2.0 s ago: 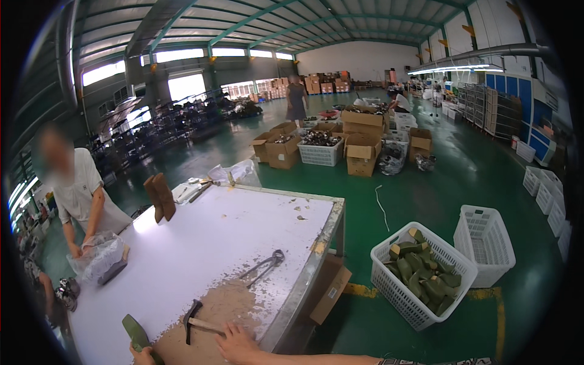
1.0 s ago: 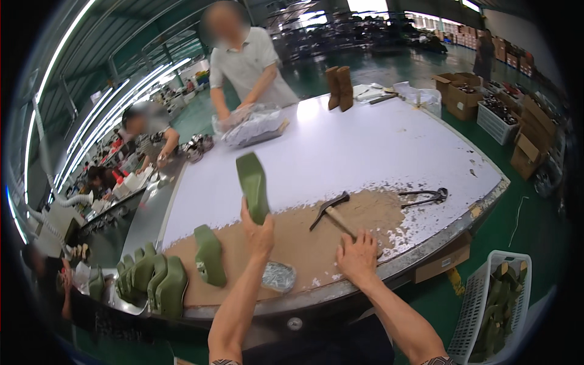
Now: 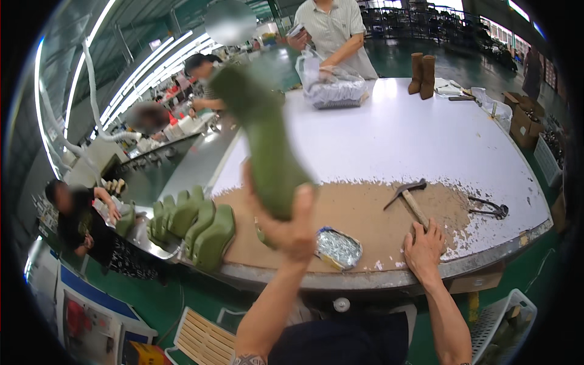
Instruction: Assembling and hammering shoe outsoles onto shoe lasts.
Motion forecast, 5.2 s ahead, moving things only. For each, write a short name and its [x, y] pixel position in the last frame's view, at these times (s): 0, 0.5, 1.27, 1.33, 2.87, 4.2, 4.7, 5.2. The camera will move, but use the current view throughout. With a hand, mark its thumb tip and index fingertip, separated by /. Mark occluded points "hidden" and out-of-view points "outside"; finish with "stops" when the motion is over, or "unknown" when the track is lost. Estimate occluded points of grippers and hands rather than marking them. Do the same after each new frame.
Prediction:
green shoe last: [267, 146] [231, 215] [301, 200] [319, 191] [348, 187] stops
green shoe last: [266, 236] [266, 236] [299, 180] [317, 170] [370, 176] stops
green shoe last: [215, 237] [215, 237] [215, 237] [215, 237] [215, 237] [184, 220] hidden hidden
green shoe last: [199, 226] [199, 226] [199, 226] [199, 226] [199, 226] [173, 217] hidden hidden
green shoe last: [185, 214] [185, 214] [185, 214] [185, 214] [193, 207] [160, 212] stops
green shoe last: [175, 214] [175, 214] [175, 214] [175, 214] [174, 208] [151, 215] stops
left hand: [305, 190]/[248, 163] [258, 226]/[234, 224] [212, 248]/[209, 236] [192, 254]/[188, 246] [195, 223]/[176, 220] [180, 226]/[163, 228] [195, 212]/[179, 200] [312, 250]/[307, 225]
right hand: [411, 237]/[418, 223] [376, 226]/[381, 206] [326, 203]/[333, 186] [341, 197]/[348, 182] [404, 203]/[420, 188] [382, 198]/[398, 185] [370, 196]/[386, 183] [477, 228]/[488, 212]

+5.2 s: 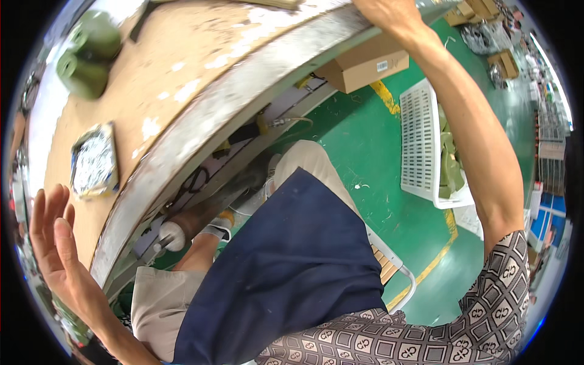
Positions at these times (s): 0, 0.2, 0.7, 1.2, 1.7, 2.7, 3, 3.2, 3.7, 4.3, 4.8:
green shoe last: [82, 75] [82, 75] [82, 75] [82, 75] [82, 75] [82, 75] [82, 75] [82, 75] [82, 75] [77, 80] [82, 281]
red and tan shoe sole: hidden hidden hidden hidden hidden hidden hidden outside hidden [72, 280] hidden
left hand: [56, 221]/[44, 189] [69, 175]/[57, 151] [98, 163]/[86, 148] unknown
right hand: outside outside outside outside outside [362, 14]/[354, 4] [380, 20]/[369, 13] [379, 22]/[367, 15] [371, 5]/outside [84, 68]/[103, 62] [108, 346]/[64, 265]

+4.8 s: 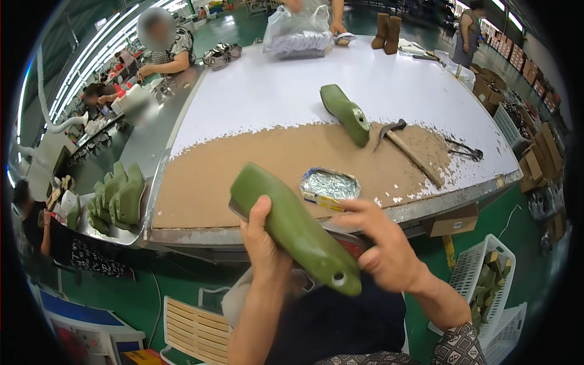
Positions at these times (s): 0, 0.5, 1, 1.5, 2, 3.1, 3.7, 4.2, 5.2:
green shoe last: [294, 228] [340, 244] [315, 260] [315, 263] [320, 259] [332, 254] [326, 254] [352, 250] [352, 250]
wooden-handled hammer: [406, 151] [406, 151] [406, 151] [406, 151] [406, 151] [427, 179] [418, 223] [466, 223] [437, 220]
red and tan shoe sole: [339, 241] [331, 225] [312, 245] [317, 247] [321, 243] [329, 248] [324, 249] [349, 246] [349, 246]
left hand: [263, 195]/[278, 188] [268, 214]/[273, 189] [266, 231]/[266, 210] [339, 186]/[337, 184] [339, 181]/[341, 174] [348, 244]/[348, 240] [352, 244]/[349, 238] [372, 200]/[371, 198] [305, 174]/[301, 170]
right hand: [337, 262]/[340, 215] [364, 257]/[367, 217] [340, 258]/[336, 228] [341, 262]/[338, 234] [345, 258]/[342, 230] [433, 213]/[437, 187] [436, 272]/[437, 241] [461, 269]/[469, 242] [442, 257]/[446, 229]

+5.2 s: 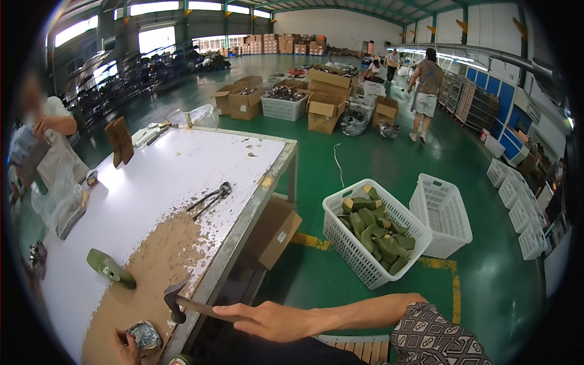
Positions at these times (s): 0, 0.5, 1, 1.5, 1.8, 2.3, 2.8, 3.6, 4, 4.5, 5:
green shoe last: [181, 360] [181, 360] outside outside outside outside outside stops
wooden-handled hammer: [199, 308] [204, 304] [206, 300] [179, 330] [167, 355] [170, 347] [191, 330] [174, 342] [179, 358] [185, 336] [170, 349]
left hand: [130, 336]/[127, 333] [142, 359]/[141, 353] outside/[174, 364] outside/[179, 364] outside/[180, 363] outside/[174, 364] outside outside outside outside outside/[158, 363]
right hand: [237, 324]/[215, 304] [240, 319]/[222, 301] [247, 310]/[228, 294] [237, 338]/[208, 321] [231, 358]/[196, 345] [232, 356]/[201, 341] [253, 345]/[222, 327] [234, 350]/[209, 333] [236, 361]/[209, 350] [233, 357]/[213, 334] [227, 362]/[195, 347]

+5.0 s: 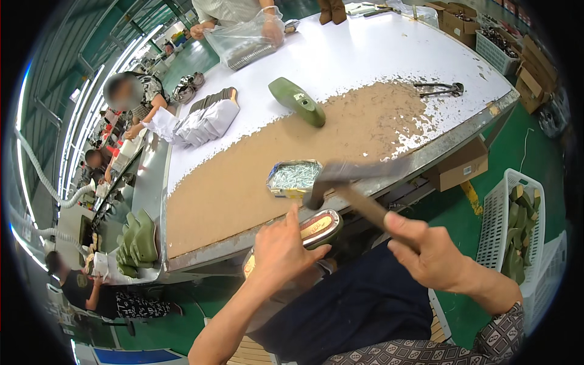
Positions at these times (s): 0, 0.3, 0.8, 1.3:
green shoe last: [299, 244] [289, 243] [171, 211] [164, 231]
green shoe last: [297, 101] [297, 101] [297, 101] [230, 136]
wooden-handled hammer: [363, 203] [366, 151] [379, 120] [379, 120]
left hand: [322, 248]/[293, 211] [312, 248]/[295, 218] [185, 214]/[160, 214] [173, 243]/[167, 251]
right hand: [389, 250]/[382, 215] [403, 184]/[388, 166] [341, 123]/[341, 101] [240, 147]/[245, 138]

